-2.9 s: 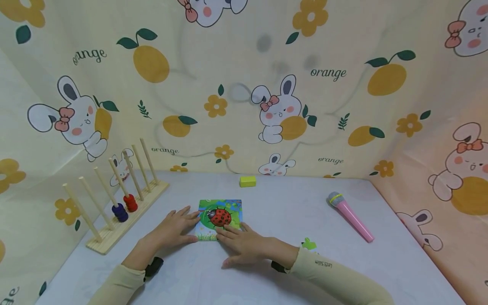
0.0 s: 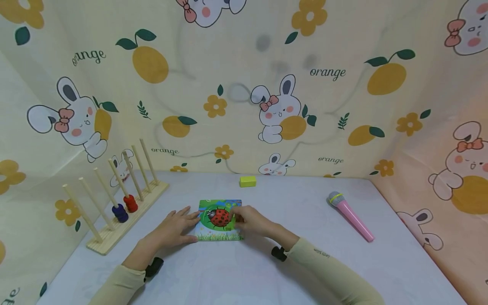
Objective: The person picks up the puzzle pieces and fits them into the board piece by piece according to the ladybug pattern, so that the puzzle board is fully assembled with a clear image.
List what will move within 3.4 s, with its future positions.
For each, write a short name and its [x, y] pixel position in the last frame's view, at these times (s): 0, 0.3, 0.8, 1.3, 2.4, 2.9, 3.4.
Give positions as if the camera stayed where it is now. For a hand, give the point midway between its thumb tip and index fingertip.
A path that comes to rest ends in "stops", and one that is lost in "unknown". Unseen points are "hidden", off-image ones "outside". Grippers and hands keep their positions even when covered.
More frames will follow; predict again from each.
right hand: [236, 224] [237, 221] [237, 225] [235, 230] [234, 231] [237, 238] unknown

